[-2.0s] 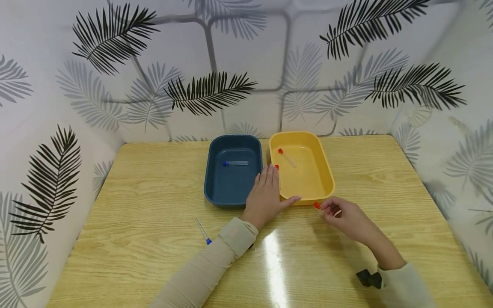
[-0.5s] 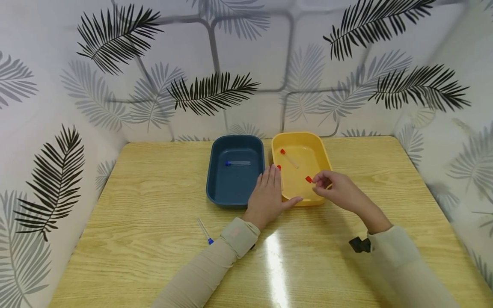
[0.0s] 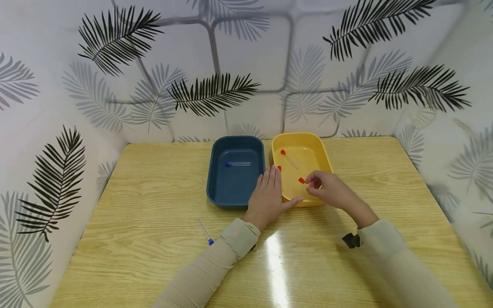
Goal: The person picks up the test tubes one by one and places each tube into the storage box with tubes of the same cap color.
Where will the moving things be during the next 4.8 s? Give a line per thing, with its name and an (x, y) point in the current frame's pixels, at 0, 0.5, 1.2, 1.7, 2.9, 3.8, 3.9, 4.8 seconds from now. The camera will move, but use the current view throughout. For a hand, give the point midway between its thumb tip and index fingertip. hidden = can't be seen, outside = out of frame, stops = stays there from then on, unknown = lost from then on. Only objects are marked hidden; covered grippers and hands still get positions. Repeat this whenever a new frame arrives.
red-capped test tube: (310, 186) (305, 186) (301, 189) stops
right hand: (304, 184) (299, 184) (296, 187) (296, 187) (295, 186) (293, 170) (290, 170) (258, 185)

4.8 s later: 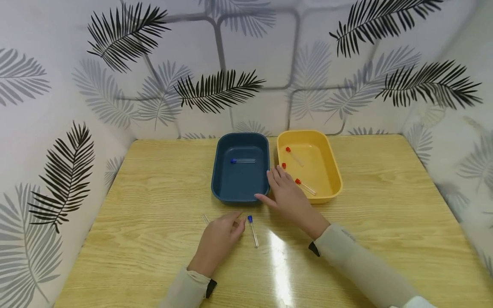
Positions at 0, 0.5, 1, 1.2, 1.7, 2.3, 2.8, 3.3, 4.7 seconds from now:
blue-capped test tube: (253, 232) (253, 232) (252, 232) (246, 228) (246, 227) (246, 228) (240, 218) (233, 193) (239, 170)
left hand: (245, 211) (249, 221) (251, 223) (250, 222) (249, 222) (248, 223) (245, 213) (240, 188) (244, 165)

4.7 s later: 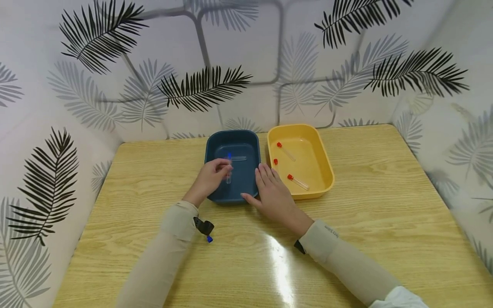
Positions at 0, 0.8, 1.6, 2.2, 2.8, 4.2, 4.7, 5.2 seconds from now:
blue-capped test tube: (229, 169) (236, 172) (237, 177) (237, 177) (238, 178) (246, 182) stops
left hand: (234, 164) (240, 168) (242, 173) (242, 174) (243, 175) (243, 176) (242, 174) (228, 173)

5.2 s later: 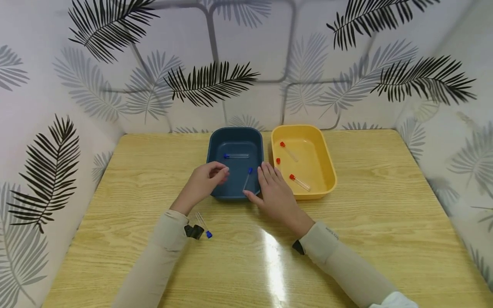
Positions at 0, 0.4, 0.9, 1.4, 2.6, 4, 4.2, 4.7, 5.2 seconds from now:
blue-capped test tube: (204, 225) (204, 225) (204, 225) (204, 225) (206, 222) (196, 213) (196, 206) (201, 185) (212, 170)
left hand: (232, 170) (216, 183) (204, 201) (201, 213) (208, 212) (203, 203) (203, 197) (208, 180) (218, 164)

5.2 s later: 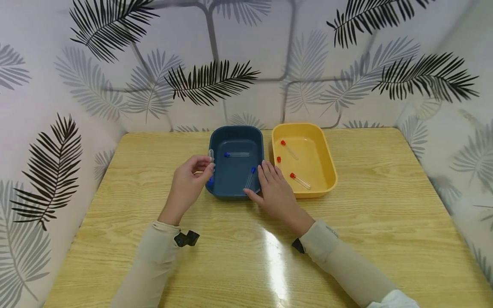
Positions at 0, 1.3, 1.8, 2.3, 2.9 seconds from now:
blue-capped test tube: (211, 169) (233, 165) (234, 167) stops
left hand: (218, 163) (237, 160) stops

